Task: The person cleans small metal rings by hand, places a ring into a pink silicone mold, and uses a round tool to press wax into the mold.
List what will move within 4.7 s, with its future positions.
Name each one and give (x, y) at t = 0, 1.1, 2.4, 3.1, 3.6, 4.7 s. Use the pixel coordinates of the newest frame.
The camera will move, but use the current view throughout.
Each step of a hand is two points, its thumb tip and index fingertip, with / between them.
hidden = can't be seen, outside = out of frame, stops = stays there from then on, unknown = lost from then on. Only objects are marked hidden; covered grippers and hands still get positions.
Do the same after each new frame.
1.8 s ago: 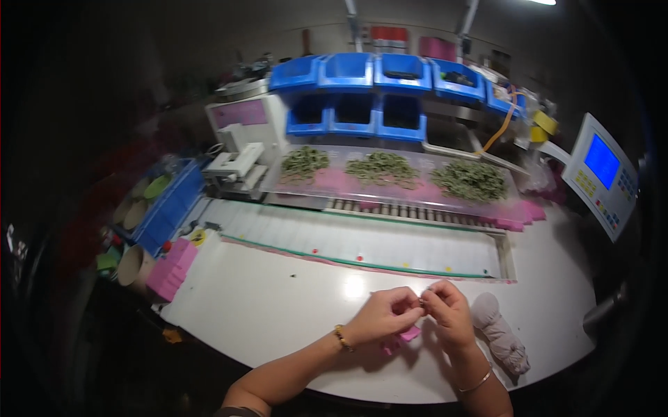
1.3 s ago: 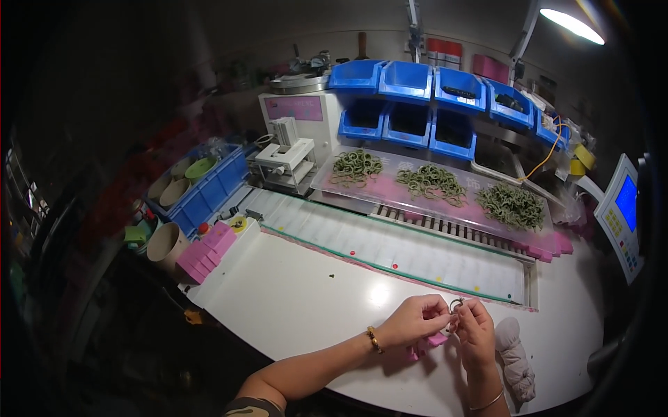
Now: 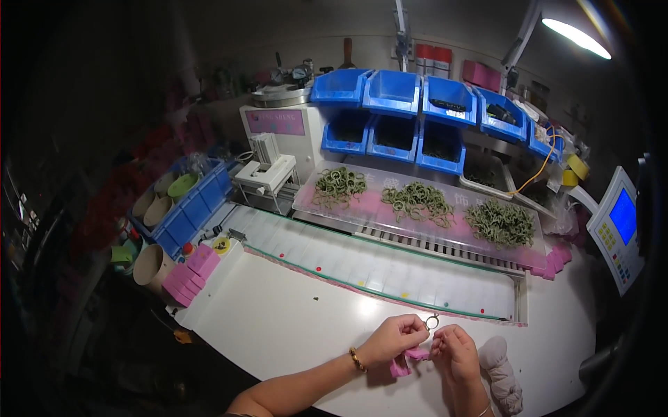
pink silicone mold: (408, 360) (404, 358) (397, 367) (397, 308) (394, 305) (384, 229)
left hand: (426, 333)/(424, 337) (422, 331)/(420, 335) (421, 341)/(419, 342) (373, 285)/(401, 289) (367, 283)/(396, 284) (401, 195)/(397, 197)

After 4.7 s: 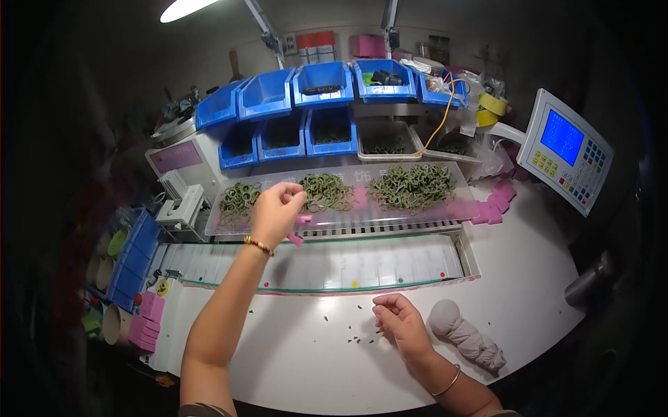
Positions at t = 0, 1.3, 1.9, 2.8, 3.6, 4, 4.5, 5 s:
pink silicone mold: (299, 227) (363, 346) (324, 306) (360, 323) (269, 257) (233, 261) stops
gray cloth powder pouch: (466, 335) (378, 351) (421, 325) (467, 329) stops
bunch of green wax rings: (326, 192) (326, 192) (326, 192) (326, 192) (326, 192) (326, 192) (320, 193) (331, 247)
left hand: (300, 192)/(299, 194) (355, 308)/(364, 306) (308, 285)/(321, 289) (359, 335)/(341, 317) (290, 253)/(270, 243) (355, 188)/(321, 162) (355, 199)/(334, 182) (348, 252)/(334, 235)
right hand: (375, 310)/(374, 303) (401, 353)/(379, 330) (434, 336)/(412, 312) (369, 331)/(376, 319) (366, 278)/(353, 278) (337, 230)/(309, 237) (331, 209)/(299, 205) (340, 231)/(317, 229)

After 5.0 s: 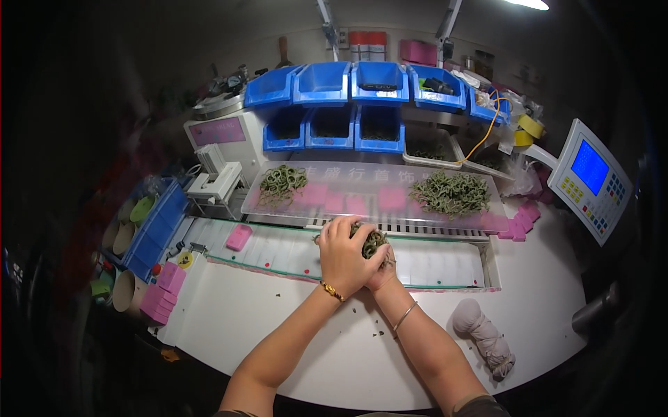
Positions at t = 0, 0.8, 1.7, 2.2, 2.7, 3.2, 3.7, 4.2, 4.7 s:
bunch of green wax rings: (367, 241) (298, 309) (290, 324) (298, 320) stops
green wax ring: hidden hidden hidden hidden (265, 323) (229, 313) (194, 301) stops
green wax ring: hidden hidden hidden hidden hidden hidden (258, 320) (254, 317) (206, 288)
left hand: (383, 248)/(372, 229) (309, 294)/(298, 285) (265, 296)/(270, 287) (282, 329)/(278, 317) (250, 322)/(251, 308) (262, 333)/(265, 325) (220, 317)/(224, 303) (247, 324)/(249, 317) (278, 343)/(277, 331)
right hand: (375, 227)/(354, 222) (308, 275)/(296, 282) (322, 321)/(317, 304) (349, 352)/(336, 333) (375, 348)/(366, 330) (396, 346)/(390, 329) (441, 347)/(437, 333) (448, 352)/(445, 342) (445, 351)/(441, 341)

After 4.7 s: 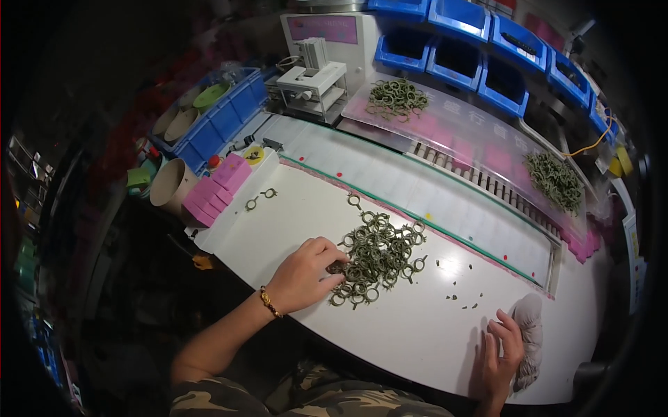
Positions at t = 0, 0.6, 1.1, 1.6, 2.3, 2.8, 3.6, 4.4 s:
green wax ring: (336, 267) (301, 217) (269, 196) (269, 196) (269, 196) hidden hidden hidden
left hand: (338, 276)/(343, 261) (289, 222)/(289, 214) (322, 277)/(325, 269) (331, 289)/(332, 273) (317, 284)/(319, 276) (305, 256)/(301, 242) (330, 268)/(336, 246) (312, 240)/(311, 227)

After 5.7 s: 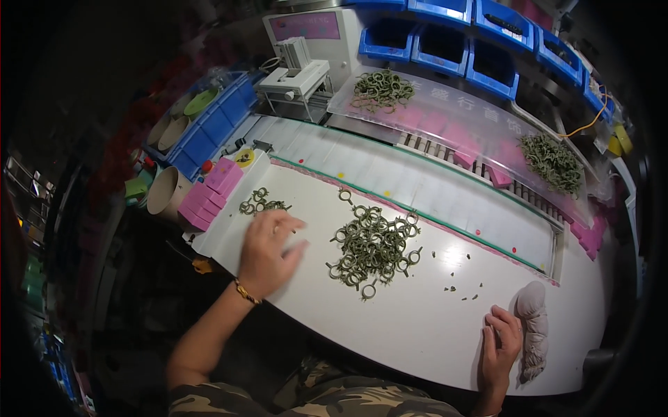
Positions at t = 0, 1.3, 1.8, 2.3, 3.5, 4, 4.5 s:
left hand: (302, 245)/(301, 229) (316, 264)/(322, 256) (347, 288)/(351, 277) (319, 265)/(315, 261) (330, 258)/(334, 246) (336, 263)/(339, 256) (307, 235)/(307, 229)

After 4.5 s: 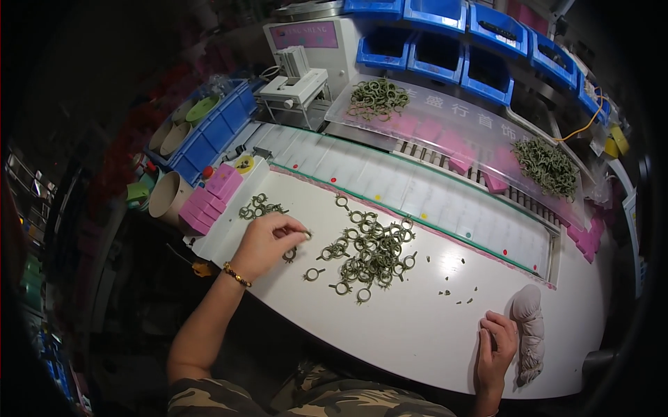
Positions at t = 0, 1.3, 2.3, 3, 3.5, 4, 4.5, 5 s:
green wax ring: (356, 217) (356, 217) (356, 217) (347, 211) (340, 208) (306, 196) stops
left hand: (303, 241)/(303, 234) (313, 284)/(316, 276) (329, 223)/(330, 210) (332, 213)/(342, 202) (323, 210)/(333, 207) (354, 240)/(359, 229) (333, 235)/(332, 232) (338, 245)/(333, 241)

